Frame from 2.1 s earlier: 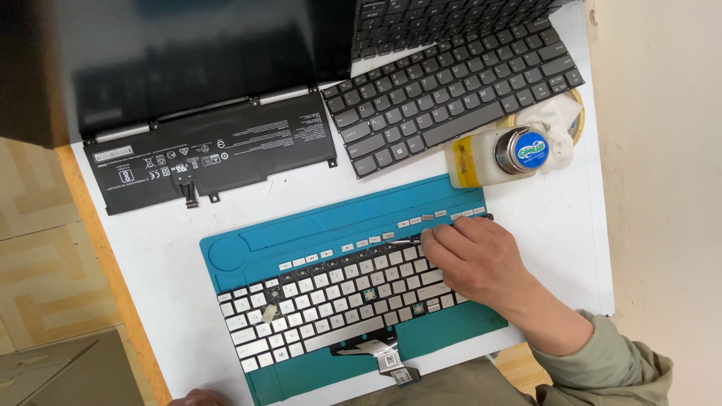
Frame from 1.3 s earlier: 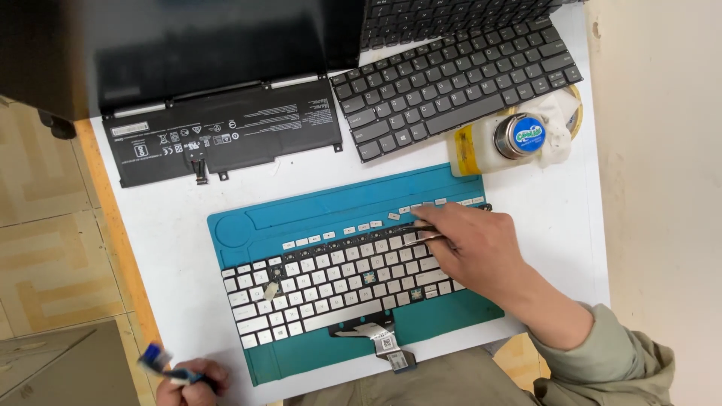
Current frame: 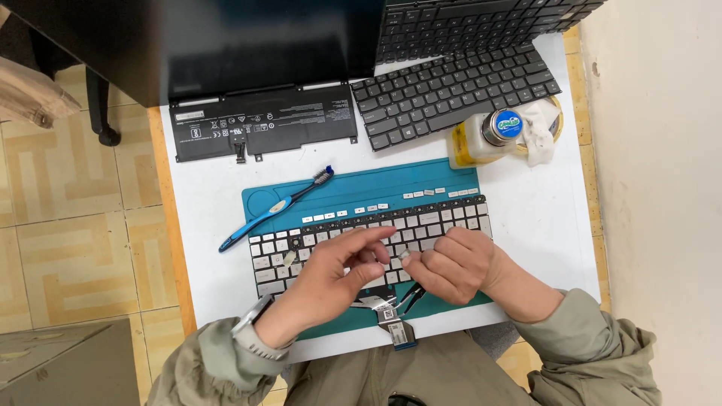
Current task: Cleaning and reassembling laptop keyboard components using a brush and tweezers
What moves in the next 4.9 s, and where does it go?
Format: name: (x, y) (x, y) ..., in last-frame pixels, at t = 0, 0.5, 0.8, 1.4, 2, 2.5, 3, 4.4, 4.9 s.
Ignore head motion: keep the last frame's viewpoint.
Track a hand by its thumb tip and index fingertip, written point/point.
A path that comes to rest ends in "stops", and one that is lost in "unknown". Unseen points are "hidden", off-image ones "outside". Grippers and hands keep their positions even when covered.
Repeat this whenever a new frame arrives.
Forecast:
blue and white toothbrush: (276, 209) (276, 209) (276, 209) (276, 209) (355, 212) (431, 190) (406, 214) (385, 210) (390, 209)
black tweezers: (413, 295) (419, 303) (537, 205) (530, 225) stops
small silver keycap: (404, 255) (385, 258) (363, 251) (317, 286) (298, 242) (332, 198) (326, 198) stops
left hand: (380, 264)/(392, 235) (382, 263)/(392, 252) (359, 256)/(371, 250) (312, 288)/(324, 281) (294, 247)/(305, 239) (329, 203)/(340, 196) (323, 201)/(333, 194) stops
right hand: (409, 254)/(408, 261) (412, 264)/(408, 266) (542, 218)/(536, 197) (367, 213)/(350, 209) (338, 209)/(337, 204) (469, 252)/(440, 224) (424, 219)/(415, 211) (409, 211)/(400, 202) (413, 212)/(404, 204)

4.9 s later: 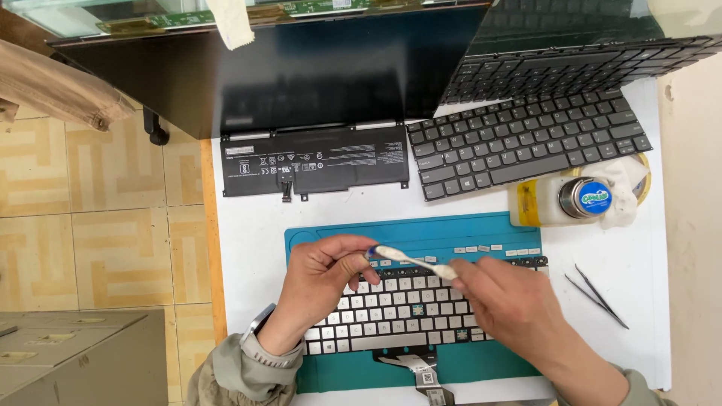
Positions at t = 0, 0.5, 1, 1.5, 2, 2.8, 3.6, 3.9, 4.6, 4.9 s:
blue and white toothbrush: (440, 270) (450, 270) (458, 263) (442, 273) (452, 261) (437, 271) (442, 276) (437, 276) stops
small silver keycap: (368, 255) (370, 256) (368, 256) (370, 256) (369, 252) (368, 252) (375, 263) (375, 265) (381, 265) (382, 268)
left hand: (368, 253)/(378, 245) (367, 258)/(379, 252) (365, 258)/(377, 250) (366, 258)/(379, 250) (363, 252)/(380, 251) (369, 255)/(376, 244) (378, 269)/(378, 265) (380, 270)/(377, 270) (382, 270)/(382, 272) (383, 271)/(384, 268)
right hand: (466, 278)/(456, 266) (473, 282)/(467, 263) (475, 279)/(472, 257) (468, 278)/(465, 260) (466, 274)/(463, 254) (454, 282)/(447, 265) (461, 286)/(452, 268) (459, 286)/(447, 270) (457, 283)/(449, 264) (454, 284)/(443, 267)

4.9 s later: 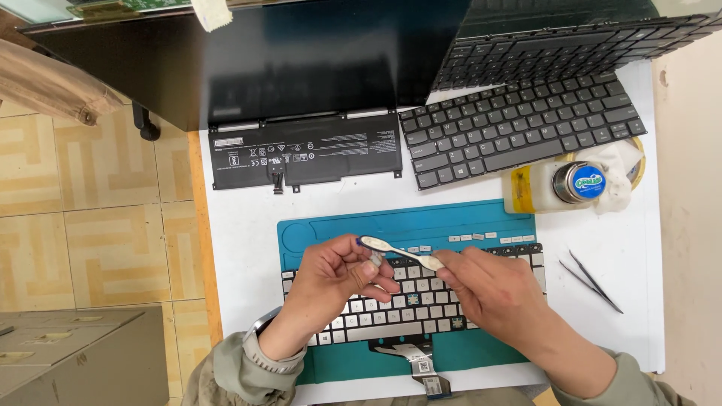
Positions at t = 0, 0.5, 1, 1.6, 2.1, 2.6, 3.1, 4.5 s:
blue and white toothbrush: (429, 262) (448, 268) (434, 265) (443, 265) (495, 223) (501, 228) (503, 231) (426, 266)
small silver keycap: (376, 259) (368, 254) (374, 260) (372, 257) (381, 181) hidden hidden (353, 243)
left hand: (376, 263)/(378, 259) (373, 261)/(375, 261) (377, 266)/(378, 264) (377, 268)/(371, 269) (337, 230)/(343, 226) (373, 192)/(371, 187) (318, 222)/(321, 225) (352, 251)/(356, 234)
right hand: (447, 274)/(437, 258) (462, 276)/(452, 262) (454, 275)/(446, 259) (458, 275)/(450, 257) (503, 236)/(496, 225) (513, 236)/(505, 227) (513, 244)/(493, 240) (448, 274)/(439, 257)

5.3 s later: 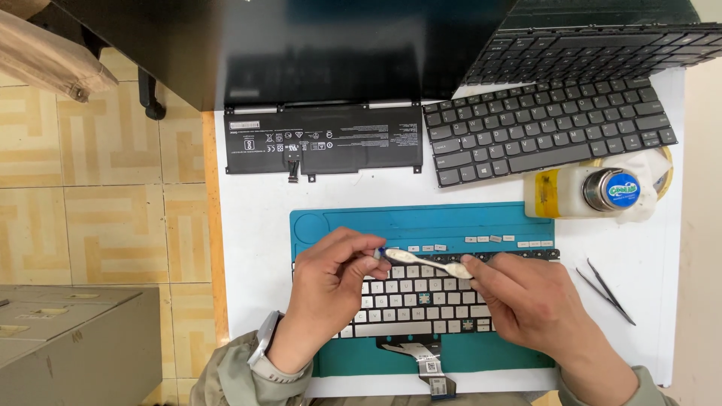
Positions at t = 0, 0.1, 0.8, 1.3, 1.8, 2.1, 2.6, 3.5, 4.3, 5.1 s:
blue and white toothbrush: (456, 270) (454, 273) (456, 267) (463, 260) (464, 263) (458, 270) (458, 277) (464, 268) (539, 253) (614, 292)
small silver keycap: (377, 254) (376, 255) (377, 254) (379, 254) (379, 256) (378, 255) (377, 256) (377, 257) (405, 183) (459, 250)
left hand: (369, 253)/(384, 245) (369, 253)/(384, 245) (373, 255)/(384, 244) (374, 256)/(386, 245) (377, 259)/(386, 248) (375, 258)/(387, 247) (368, 256)/(381, 247) (375, 261)/(385, 249) (367, 207)/(371, 199) (438, 244)/(439, 254)
right hand: (484, 280)/(467, 263) (484, 281)/(467, 263) (484, 278)/(467, 260) (491, 271)/(472, 256) (491, 275)/(471, 257) (490, 278)/(469, 261) (496, 277)/(472, 261) (498, 273)/(473, 259) (526, 258)/(531, 263) (594, 285)/(594, 277)

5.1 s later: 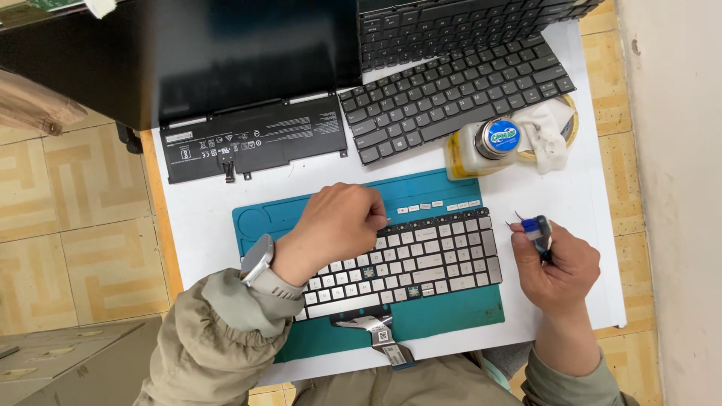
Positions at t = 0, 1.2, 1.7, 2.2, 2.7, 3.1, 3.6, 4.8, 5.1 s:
blue and white toothbrush: (540, 237) (557, 228) (553, 234) (548, 240) (380, 245) (368, 240) (371, 233) (381, 228) (391, 221)
small silver keycap: hidden (282, 247) hidden hidden hidden hidden (353, 261) (320, 243) (321, 243)
left hand: (370, 219)/(373, 227) (214, 276)/(224, 274) (270, 247)/(282, 255) (281, 245)/(283, 249) (330, 263)/(336, 271) (348, 267)/(348, 263) (353, 271)/(355, 253) (320, 245)/(322, 233) (319, 245)/(322, 235)
right hand: (521, 234)/(522, 227) (568, 235)/(562, 218) (563, 243)/(560, 225) (556, 245)/(554, 229) (376, 268)/(370, 263) (354, 252)/(349, 258) (354, 251)/(360, 261) (400, 217)/(389, 210) (403, 214)/(395, 207)

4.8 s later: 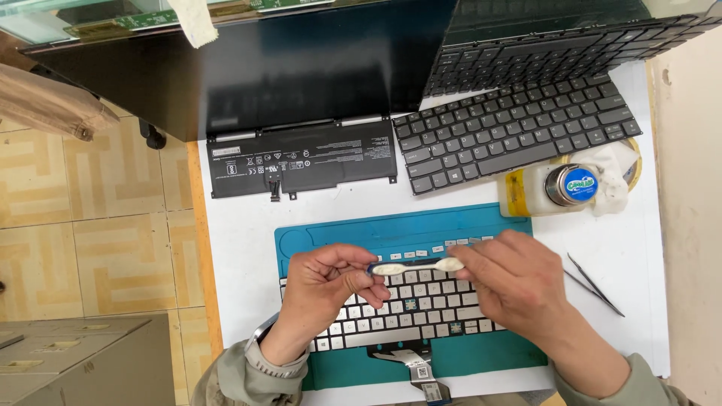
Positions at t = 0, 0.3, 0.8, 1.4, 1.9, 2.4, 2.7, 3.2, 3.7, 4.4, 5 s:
blue and white toothbrush: (446, 265) (456, 259) (458, 256) (461, 259) (448, 271) (449, 276) (448, 276) (447, 276) (448, 274) (462, 279) (488, 277)
small silver keycap: (370, 271) (371, 271) (372, 271) (373, 274) (371, 271) (372, 270) (368, 270) hidden hidden (375, 274) (383, 284)
left hand: (372, 274)/(376, 262) (372, 275)/(376, 264) (371, 275)/(376, 266) (372, 277)/(380, 269) (370, 270)/(384, 271) (369, 267)/(381, 270) (367, 267)/(379, 269) (367, 269)/(377, 271) (366, 269)/(376, 274) (367, 270)/(381, 275) (377, 281)/(393, 279)
right hand: (467, 256)/(455, 246) (471, 253)/(461, 244) (474, 251)/(462, 242) (476, 250)/(463, 243) (465, 262)/(455, 253) (473, 268)/(462, 261) (475, 267)/(463, 261) (474, 268)/(463, 261) (472, 269)/(462, 260) (468, 278)/(464, 266) (507, 275)/(495, 264)

